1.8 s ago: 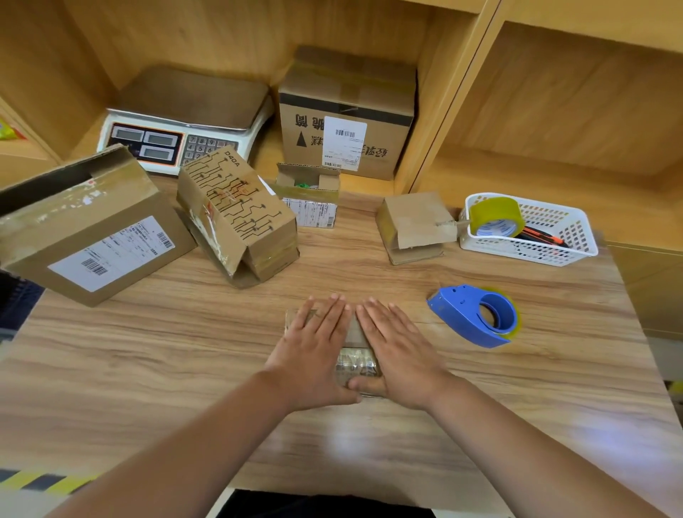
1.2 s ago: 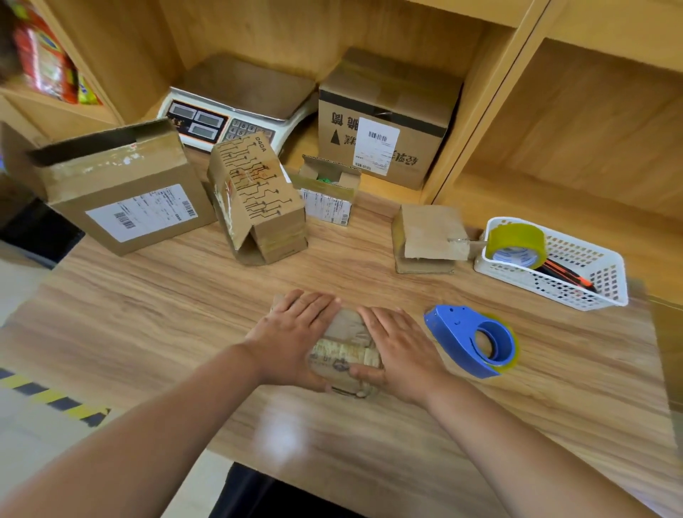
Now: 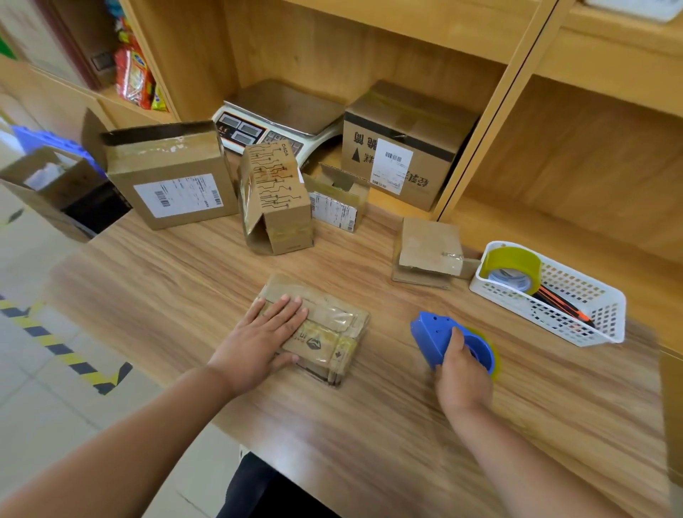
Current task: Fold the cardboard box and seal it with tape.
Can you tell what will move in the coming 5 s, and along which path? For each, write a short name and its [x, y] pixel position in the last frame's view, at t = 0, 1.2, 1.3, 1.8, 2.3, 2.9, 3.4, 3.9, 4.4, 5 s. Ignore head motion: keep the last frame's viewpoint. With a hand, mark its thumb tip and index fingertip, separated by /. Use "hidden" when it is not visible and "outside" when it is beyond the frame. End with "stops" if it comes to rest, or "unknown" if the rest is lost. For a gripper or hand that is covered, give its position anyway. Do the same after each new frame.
small taped cardboard box: [318, 331] [302, 339] stops
blue tape dispenser: [452, 344] [344, 294] [340, 293] [317, 299] [308, 298] [307, 297] [316, 305] [296, 300] [287, 300] [284, 298]
left hand: [301, 345]/[295, 311] [303, 277]/[314, 237] [297, 267]/[301, 252] [283, 257]/[280, 258] [269, 264]/[268, 265] [256, 267]/[254, 267] [237, 263]/[235, 264] [237, 270]/[234, 271] [237, 276]/[236, 278] [246, 293]/[248, 296]
right hand: [443, 359]/[462, 322] [354, 326]/[352, 279] [350, 323]/[346, 276] [311, 331]/[314, 270] [299, 328]/[304, 274] [296, 327]/[305, 268] [305, 330]/[310, 275] [292, 319]/[290, 268] [280, 310]/[282, 254] [279, 303]/[281, 249]

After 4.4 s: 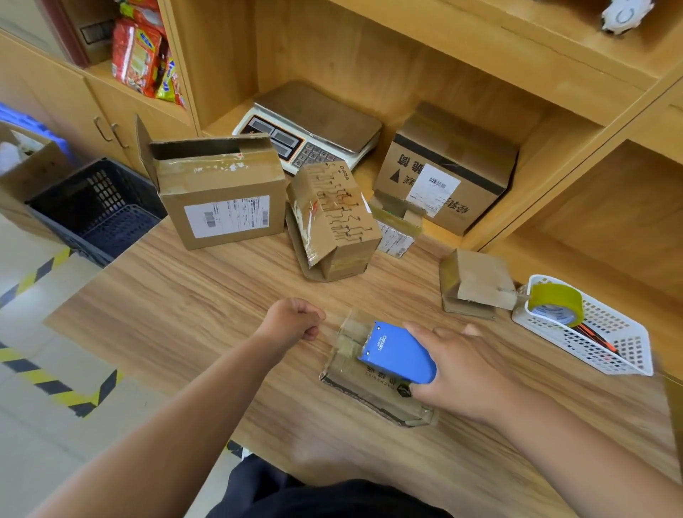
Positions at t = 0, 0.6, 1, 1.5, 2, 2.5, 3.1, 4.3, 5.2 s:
small taped cardboard box: [378, 380] [378, 380] [378, 380] [378, 377] [386, 381] [387, 372] [394, 372] [378, 362] [401, 390]
blue tape dispenser: [398, 354] [392, 349] [393, 349] [395, 348] [403, 348] [475, 382] [515, 414] [485, 413] [449, 359]
left hand: [319, 316]/[322, 320] [322, 332]/[328, 337] [336, 327]/[337, 332] [334, 351]/[357, 296] [357, 384]/[381, 302] [360, 385]/[381, 304] [361, 388]/[383, 304] [436, 428]/[466, 349] [411, 389]/[418, 306]
right hand: [407, 371]/[397, 307] [402, 362]/[393, 299] [401, 363]/[393, 298] [404, 364]/[396, 298] [411, 366]/[401, 297] [478, 398]/[465, 327] [516, 438]/[508, 363] [486, 436]/[486, 370] [458, 384]/[444, 299]

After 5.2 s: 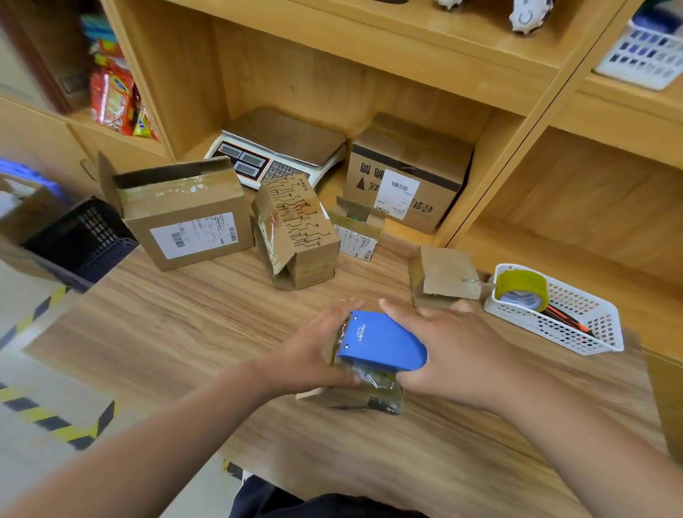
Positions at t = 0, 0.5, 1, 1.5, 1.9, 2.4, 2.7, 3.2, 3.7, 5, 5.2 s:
small taped cardboard box: [357, 382] [329, 378] [335, 361] [345, 359] [346, 362] [358, 363] [352, 355] [355, 374] [305, 371] [314, 365] [319, 362]
blue tape dispenser: [382, 342] [344, 336] [408, 356] [471, 375] [456, 379] [427, 375] [428, 377] [411, 372] [310, 339] [368, 358] [406, 374]
left hand: [360, 378]/[361, 299] [320, 372]/[329, 329] [320, 373]/[338, 314] [324, 375]/[343, 316] [323, 373]/[345, 316] [360, 401]/[375, 305] [373, 404]/[401, 317] [343, 404]/[375, 315] [279, 362]/[296, 306] [280, 361]/[300, 315] [280, 360]/[301, 316]
right hand: [391, 365]/[375, 287] [348, 365]/[328, 292] [410, 385]/[391, 318] [491, 422]/[464, 343] [457, 411]/[444, 352] [425, 396]/[419, 342] [434, 408]/[416, 346] [415, 415]/[405, 343] [315, 353]/[305, 299] [368, 378]/[353, 317] [406, 398]/[393, 334]

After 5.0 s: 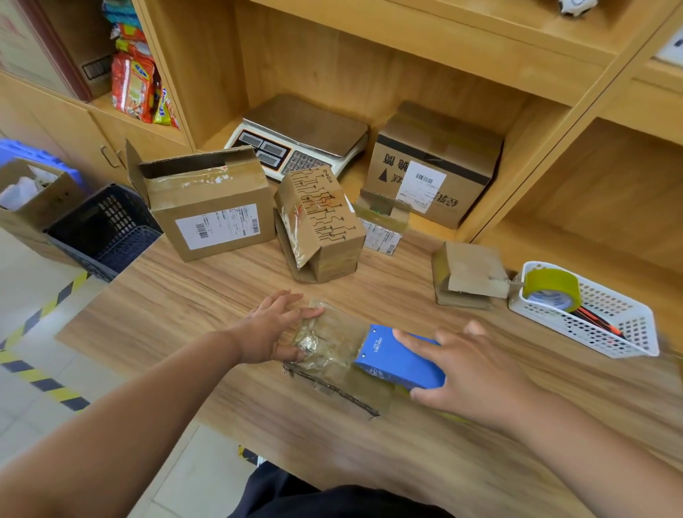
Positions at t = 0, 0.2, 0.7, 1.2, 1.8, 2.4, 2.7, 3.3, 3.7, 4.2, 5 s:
small taped cardboard box: [339, 361] [344, 358] [351, 359] [352, 360] [357, 362] [399, 360] [374, 367] [332, 365] [336, 355] [347, 351] [357, 354]
blue tape dispenser: [400, 359] [441, 377] [475, 404] [466, 406] [441, 403] [477, 377] [430, 353] [353, 330] [391, 345] [484, 390] [458, 388]
left hand: [304, 356]/[325, 310] [304, 356]/[326, 312] [305, 358]/[329, 314] [305, 358]/[331, 313] [370, 414]/[401, 331] [408, 399]/[437, 304] [353, 389]/[389, 307] [313, 356]/[339, 301] [317, 360]/[345, 300] [317, 360]/[345, 303] [400, 336]/[414, 300]
right hand: [400, 379]/[385, 316] [439, 400]/[428, 335] [489, 446]/[464, 373] [465, 437]/[455, 372] [449, 446]/[431, 393] [483, 421]/[467, 346] [442, 390]/[410, 319] [358, 347]/[338, 279] [392, 371]/[373, 295] [483, 423]/[466, 353] [464, 439]/[441, 371]

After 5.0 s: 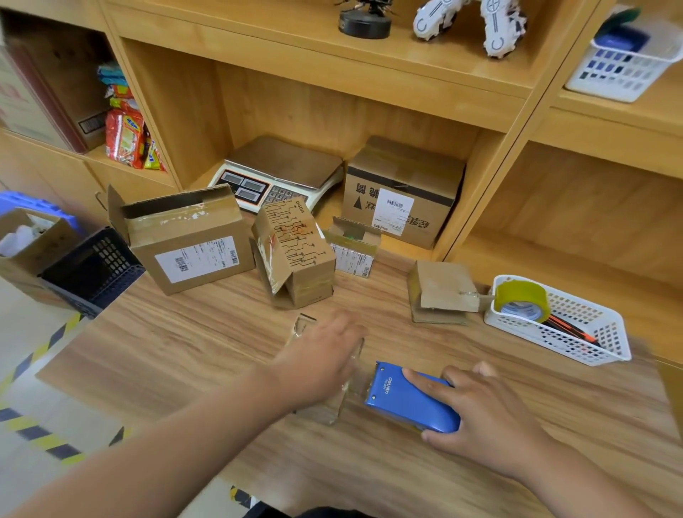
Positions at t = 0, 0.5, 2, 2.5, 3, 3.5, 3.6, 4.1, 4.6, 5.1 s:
small taped cardboard box: [318, 372] [311, 367] [309, 368] [317, 370] [318, 370] [342, 377] [339, 375] [336, 371] [321, 357] [309, 355]
blue tape dispenser: [412, 397] [432, 404] [401, 397] [476, 384] stops
left hand: [359, 351]/[371, 316] [370, 355]/[364, 363] [368, 368]/[361, 370] [377, 355]/[369, 360] [383, 358]/[372, 362] [355, 328]/[354, 302] [347, 335]/[332, 310] [344, 335]/[334, 316] [331, 316]/[317, 289] [313, 383]/[293, 299]
right hand: [419, 448]/[400, 383] [439, 449]/[426, 367] [405, 409]/[392, 360] [479, 407]/[462, 359] [381, 374]/[379, 374] [372, 366]/[370, 385] [368, 367]/[368, 386] [378, 345]/[376, 347] [352, 349]/[361, 368] [299, 375]/[316, 291]

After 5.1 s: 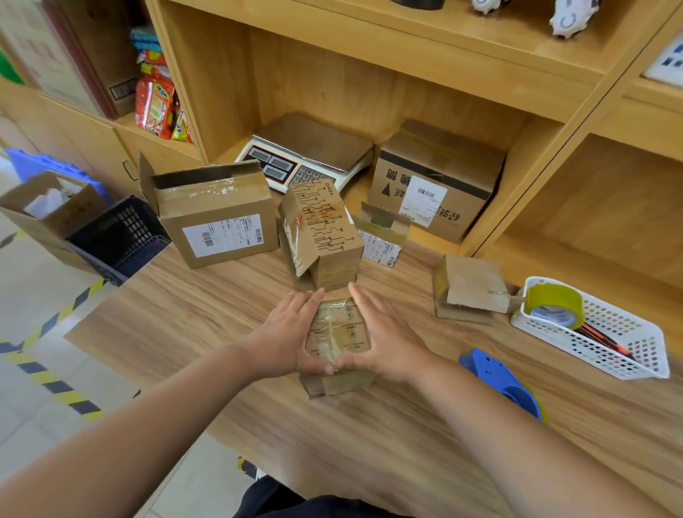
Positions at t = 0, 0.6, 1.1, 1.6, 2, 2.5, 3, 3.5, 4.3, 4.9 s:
small taped cardboard box: [337, 344] [337, 347] [337, 346] [336, 349] [335, 347] [334, 350] [344, 341] [378, 322] [382, 366] [375, 367]
left hand: [340, 373]/[322, 285] [334, 308]/[336, 298] [324, 294]/[335, 303] [323, 293]/[335, 302] [324, 294]/[334, 302] [319, 295]/[332, 303] [322, 306]/[310, 283] [358, 368]/[336, 319] [372, 363]/[349, 296] [360, 349]/[314, 322]
right hand: [329, 364]/[347, 279] [339, 301]/[355, 305] [333, 361]/[348, 290] [326, 305]/[350, 303] [332, 299]/[340, 299] [332, 324]/[342, 290] [335, 359]/[379, 281] [403, 332]/[430, 290] [428, 366]/[423, 381] [399, 374]/[420, 357]

